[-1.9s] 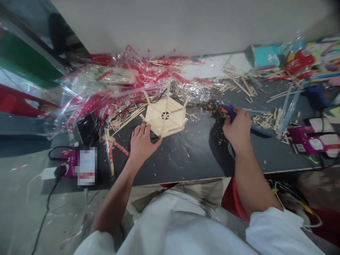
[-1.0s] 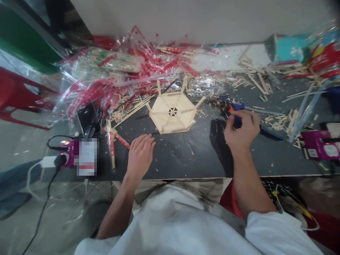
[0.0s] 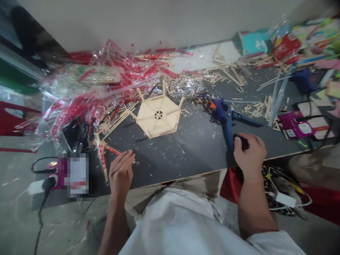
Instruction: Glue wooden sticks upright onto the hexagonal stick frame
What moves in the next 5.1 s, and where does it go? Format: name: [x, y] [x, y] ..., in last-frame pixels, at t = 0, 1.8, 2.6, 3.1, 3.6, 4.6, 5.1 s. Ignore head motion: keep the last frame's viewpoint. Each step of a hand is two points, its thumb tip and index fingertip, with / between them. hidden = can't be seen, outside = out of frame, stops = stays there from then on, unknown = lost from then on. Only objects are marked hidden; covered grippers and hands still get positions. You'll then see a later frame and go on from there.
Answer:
chopsticks in red-printed wrapper: [103, 160] [103, 160] [103, 160] [103, 160] [103, 160] [114, 157] [117, 157]
crumpled clear and red plastic wrappers: [134, 74] [134, 74] [134, 76] [122, 69] [121, 72] stops
left hand: [130, 161]/[136, 155] [130, 97]/[123, 96] [143, 89]/[138, 87] [124, 72]/[121, 70] [94, 77]/[94, 71] [118, 171]/[116, 165] [119, 173]/[119, 171]
right hand: [237, 139]/[238, 135] [225, 139]/[231, 133] [225, 139]/[231, 133] [225, 139]/[231, 134] [225, 140]/[231, 134] [228, 148]/[233, 142] [222, 139]/[230, 131]

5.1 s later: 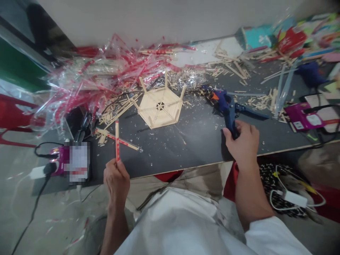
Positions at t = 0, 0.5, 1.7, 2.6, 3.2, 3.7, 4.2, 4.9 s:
hexagonal wooden stick frame: [160, 106] [160, 106] [152, 120] [160, 112] stops
chopsticks in red-printed wrapper: [117, 144] [136, 120] [130, 128] [147, 129] [168, 138] [173, 142] [169, 147] [169, 148]
left hand: [119, 161]/[119, 160] [144, 132]/[141, 127] [136, 140]/[130, 134] [146, 137]/[144, 131] [160, 144]/[160, 141] [165, 148]/[165, 146] [153, 150]/[155, 152] [144, 154]/[154, 155]
right hand: [225, 131]/[234, 123] [174, 127]/[174, 116] [163, 139]/[163, 132] [190, 130]/[188, 130] [179, 153]/[180, 137] [195, 133]/[195, 134] [190, 142]/[190, 143] [185, 145]/[184, 150]

